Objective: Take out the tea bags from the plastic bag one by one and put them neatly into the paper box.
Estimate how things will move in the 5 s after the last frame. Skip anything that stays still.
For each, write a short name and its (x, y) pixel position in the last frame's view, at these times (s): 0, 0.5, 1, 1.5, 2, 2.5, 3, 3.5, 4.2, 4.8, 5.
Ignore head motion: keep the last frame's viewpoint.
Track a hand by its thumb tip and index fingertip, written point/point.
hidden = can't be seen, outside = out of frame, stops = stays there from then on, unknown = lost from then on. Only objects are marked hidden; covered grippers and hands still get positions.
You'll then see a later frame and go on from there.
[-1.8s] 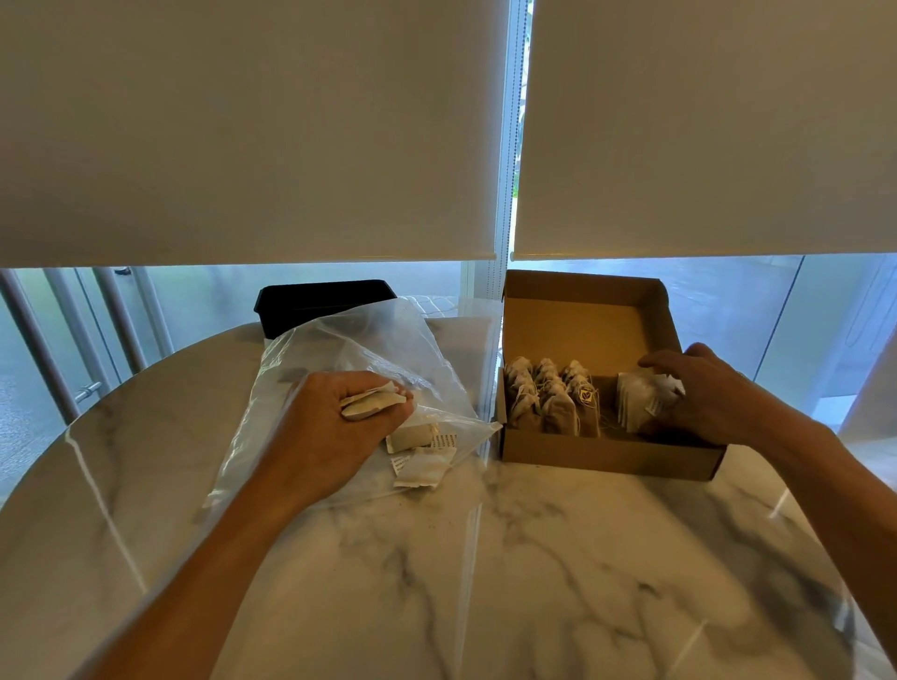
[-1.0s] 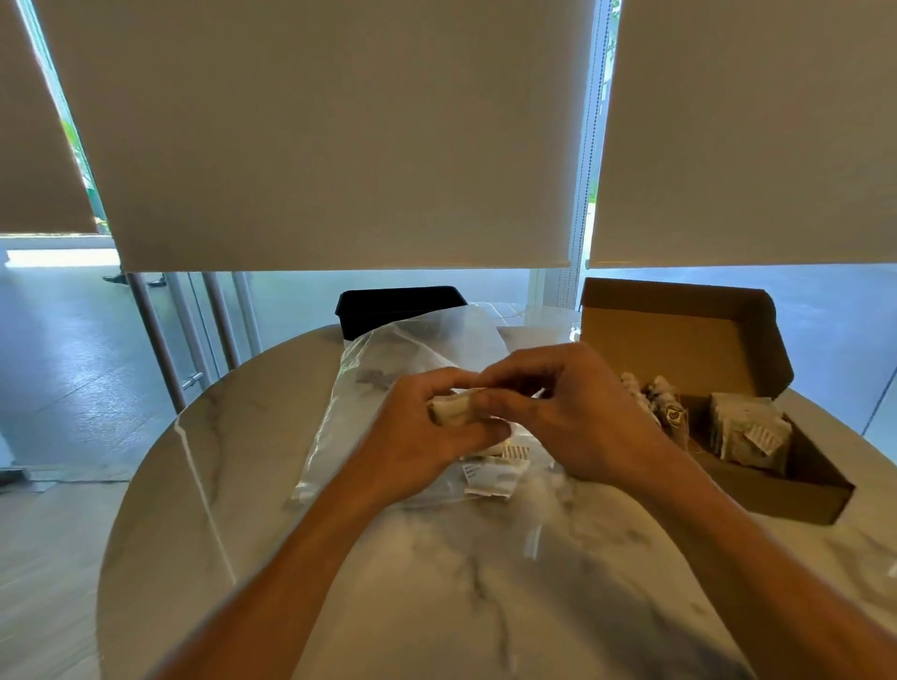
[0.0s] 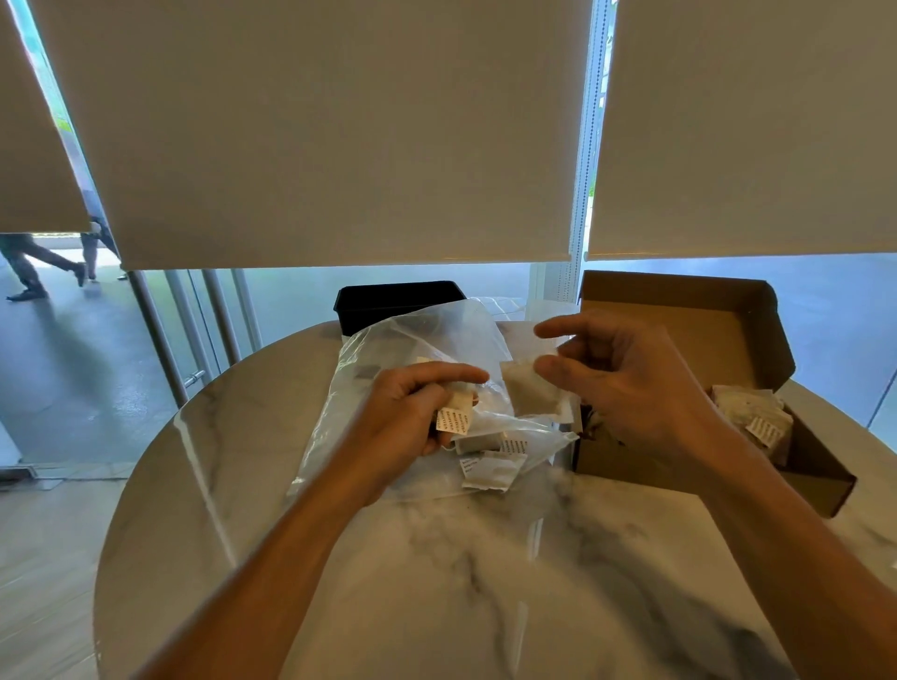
pale tea bag with paper tag: (530, 388) (507, 395) (479, 347) (460, 333) (449, 335) (494, 372) (670, 384) (749, 429) (754, 422) (760, 431) (760, 431)
pale tea bag with paper tag: (451, 398) (440, 384) (409, 362) (413, 372) (417, 382) (424, 375) (436, 387) (440, 393) (444, 394) (448, 390) (453, 383)
left hand: (449, 383)/(493, 376) (493, 392)/(501, 386) (458, 352)/(472, 362) (445, 340)/(462, 356) (438, 339)/(449, 355) (474, 371)/(481, 381) (485, 384)/(495, 378) (486, 397)/(497, 390) (488, 398)/(497, 395) (476, 389)/(461, 318) (471, 391)/(460, 336)
right hand: (535, 356)/(530, 324) (527, 385)/(501, 358) (467, 459)/(466, 459) (450, 445)/(450, 446) (538, 383)/(528, 374) (529, 360)/(517, 332) (687, 363)/(676, 370) (758, 418)/(745, 398) (748, 429)/(730, 385) (649, 371)/(652, 338) (510, 379)/(504, 358)

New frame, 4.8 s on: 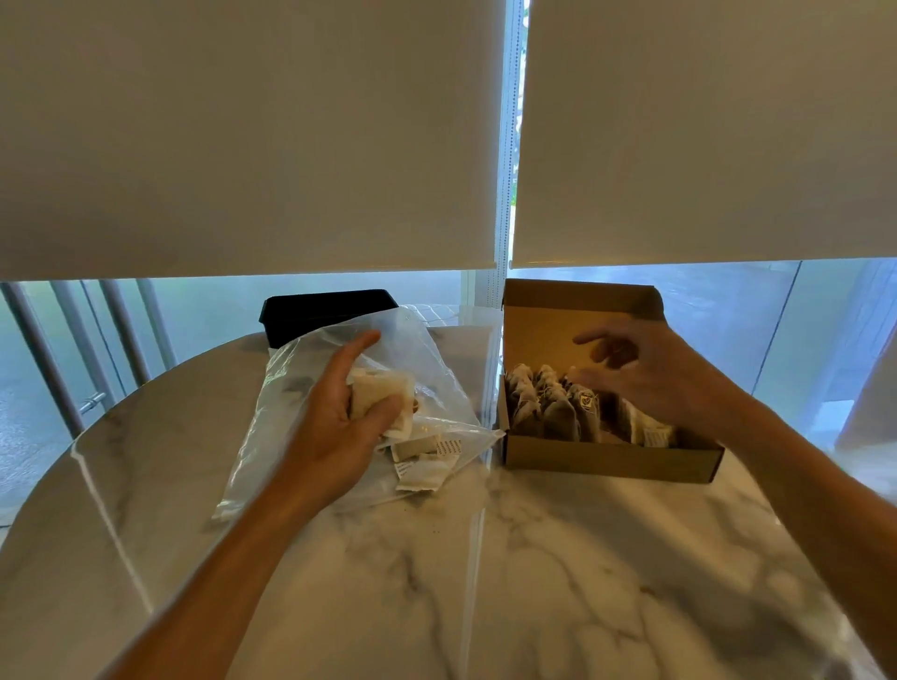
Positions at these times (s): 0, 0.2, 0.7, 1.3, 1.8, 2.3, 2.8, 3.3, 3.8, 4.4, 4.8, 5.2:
pale tea bag with paper tag: (380, 398) (383, 391) (402, 394) (358, 349) (347, 350) (426, 400) (434, 403) (514, 366) (650, 406) (653, 415) stops
left hand: (406, 395)/(389, 327) (402, 397)/(389, 345) (394, 376)/(404, 380) (350, 333)/(355, 363) (335, 341)/(334, 340) (424, 403)/(432, 389) (432, 405)/(450, 381) (438, 432)/(439, 420) (401, 444)/(421, 459) (402, 442)/(421, 455) (402, 444)/(419, 456) (380, 418)/(413, 416)
right hand: (562, 370)/(563, 340) (437, 384)/(432, 364) (420, 375)/(417, 386) (397, 434)/(397, 450) (477, 430)/(468, 424) (444, 368)/(437, 327) (444, 369)/(429, 375) (527, 330)/(523, 351) (652, 387)/(655, 396) (653, 398)/(654, 396) (654, 380)/(653, 385) (503, 412)/(498, 413)

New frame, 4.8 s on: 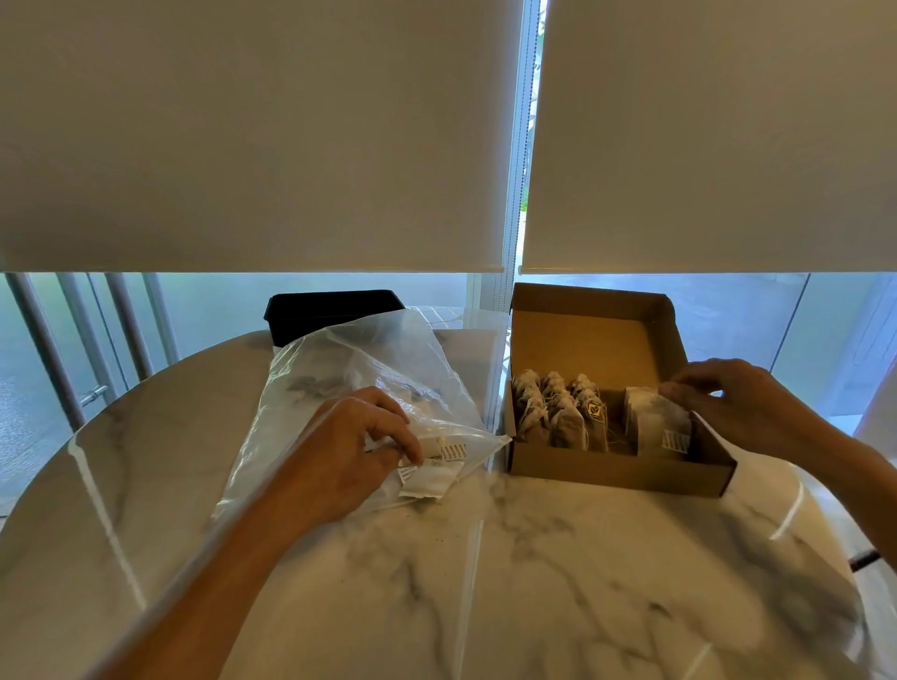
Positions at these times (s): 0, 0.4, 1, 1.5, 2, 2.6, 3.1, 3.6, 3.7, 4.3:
clear plastic bag: (359, 395) (359, 395) (368, 392) (351, 398) (367, 357) (363, 382) (364, 403) (376, 395) (377, 392) (363, 389)
pale tea bag with paper tag: hidden hidden hidden hidden hidden (319, 457) (324, 469) (335, 455) (349, 454) (464, 287)
pale tea bag with paper tag: hidden hidden hidden hidden hidden (346, 485) (346, 485) (368, 473) (373, 462) (476, 288)
left hand: (407, 448)/(424, 460) (385, 421)/(419, 419) (331, 413)/(359, 385) (271, 478)/(289, 401) (305, 477)/(274, 375) (313, 476)/(286, 371) (331, 481)/(343, 449) (360, 473)/(353, 489) (357, 457)/(358, 461) (437, 269)/(449, 274)
right hand: (664, 390)/(663, 395) (512, 419)/(507, 419) (435, 427)/(416, 384) (417, 364)/(420, 357) (424, 289)/(406, 274) (419, 294)/(399, 293) (420, 438)/(387, 369) (429, 427)/(397, 369) (432, 422)/(401, 374) (445, 402)/(424, 348)

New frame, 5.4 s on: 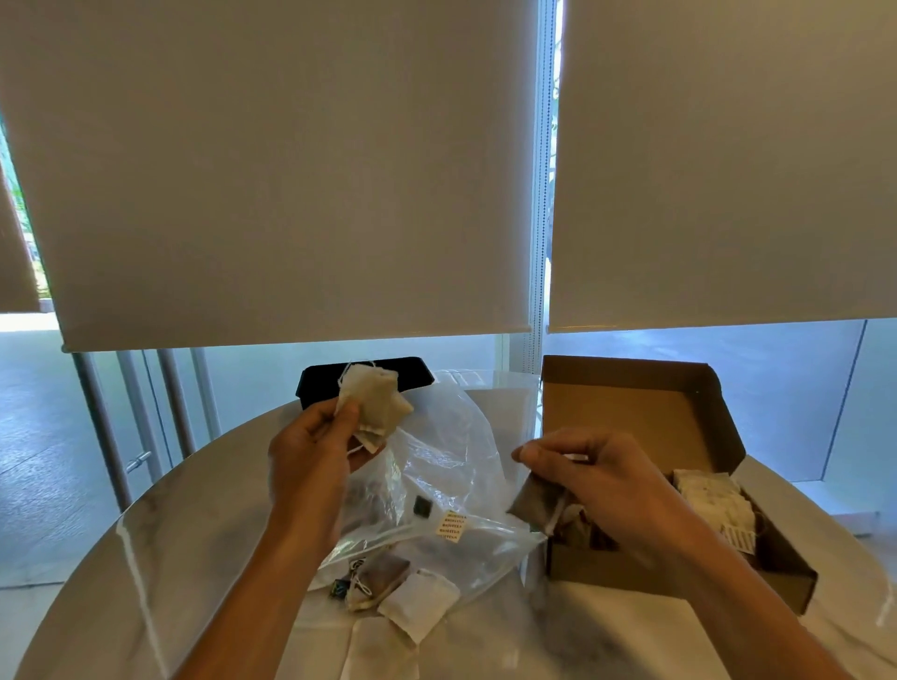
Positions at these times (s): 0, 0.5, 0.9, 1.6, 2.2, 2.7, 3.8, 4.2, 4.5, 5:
dark brown tea bag: (538, 502) (531, 469) (493, 496) (439, 466) (389, 426) (423, 443) (650, 491) (650, 519) stops
pale tea bag with paper tag: (373, 401) (440, 475) (463, 482) (424, 500) (378, 457) (399, 456) (453, 460) (455, 462) stops
pale tea bag with paper tag: (378, 418) (443, 488) hidden hidden hidden hidden hidden hidden hidden hidden
left hand: (352, 400)/(360, 394) (408, 449)/(444, 465) (505, 484)/(506, 483) (442, 460)/(450, 459) (391, 420)/(396, 435) (433, 431)/(429, 449) (465, 472)/(472, 460) (466, 474)/(473, 461) (465, 477)/(472, 463) (468, 482)/(474, 467)
right hand: (530, 449)/(509, 452) (536, 423)/(524, 414) (496, 440)/(479, 433) (452, 509)/(445, 495) (544, 460)/(534, 458) (546, 446)/(543, 441) (655, 473)/(651, 462) (633, 512)/(626, 503) (650, 484)/(642, 476) (646, 541)/(631, 472)

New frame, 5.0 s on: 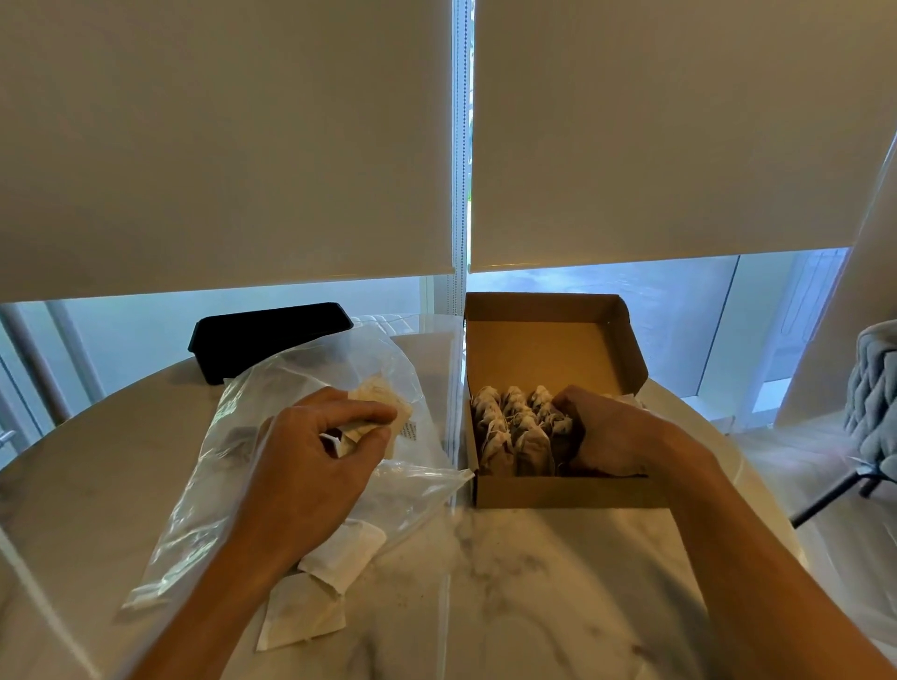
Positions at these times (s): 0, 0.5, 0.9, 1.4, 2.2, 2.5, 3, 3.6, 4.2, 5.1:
pale tea bag with paper tag: (376, 411) (380, 410) (397, 408) (446, 380) (388, 405) (353, 388) (384, 432) (486, 417) (621, 442) (622, 436)
pale tea bag with paper tag: hidden hidden (377, 437) (340, 424) (327, 423) (321, 406) hidden hidden hidden hidden
left hand: (388, 426)/(394, 410) (392, 430)/(399, 410) (412, 430)/(390, 360) (356, 398)/(357, 359) (374, 394)/(379, 416) (343, 382)/(346, 415) (381, 416)/(380, 428) (401, 424)/(403, 428) (375, 413)/(385, 421) (387, 423)/(391, 429)
right hand: (562, 462)/(549, 401) (564, 464)/(550, 396) (431, 396)/(422, 364) (456, 372)/(443, 368) (404, 437)/(395, 443) (437, 409)/(416, 426) (451, 388)/(437, 382) (488, 402)/(474, 384) (627, 423)/(613, 420) (621, 441)/(601, 406)

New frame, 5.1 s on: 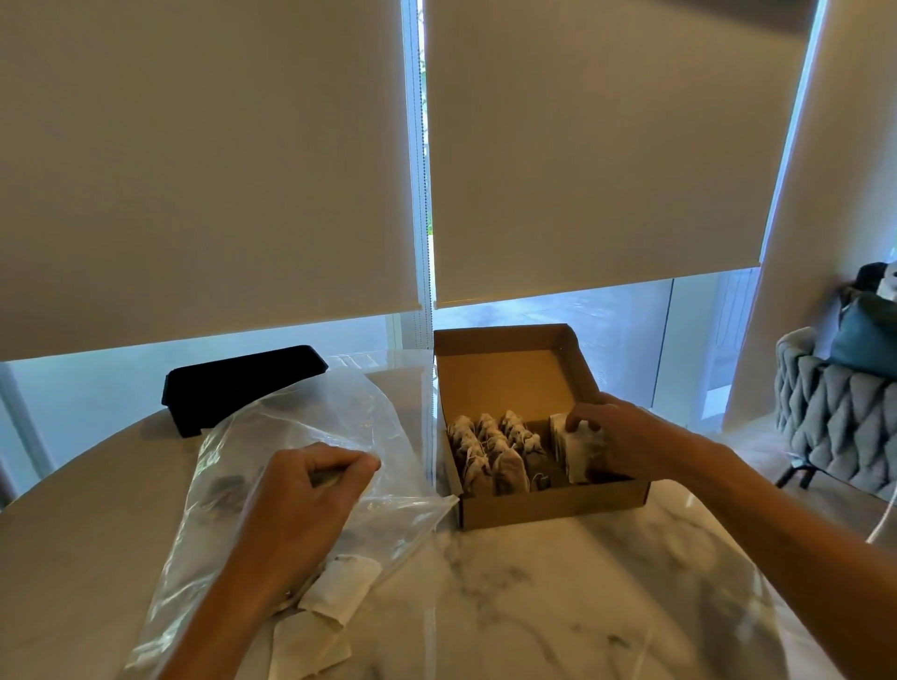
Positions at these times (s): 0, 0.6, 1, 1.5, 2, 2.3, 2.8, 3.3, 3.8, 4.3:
pale tea bag with paper tag: hidden (359, 449) (389, 439) (365, 414) (335, 390) (339, 405) (395, 445) (541, 399) (591, 450) (590, 459)
left hand: (377, 459)/(381, 464) (382, 435)/(356, 371) (381, 449)/(369, 406) (356, 439)/(354, 409) (317, 420)/(333, 391) (329, 421)/(325, 395) (394, 459)/(390, 435) (406, 535)/(401, 511) (372, 508)/(398, 526) (372, 510)/(400, 524)
right hand: (585, 456)/(564, 426) (378, 460)/(370, 429) (398, 456)/(389, 445) (382, 476)/(376, 467) (364, 484)/(353, 484) (457, 394)/(454, 373) (423, 437)/(411, 442) (553, 395)/(551, 391) (600, 444)/(603, 444) (596, 451)/(591, 440)

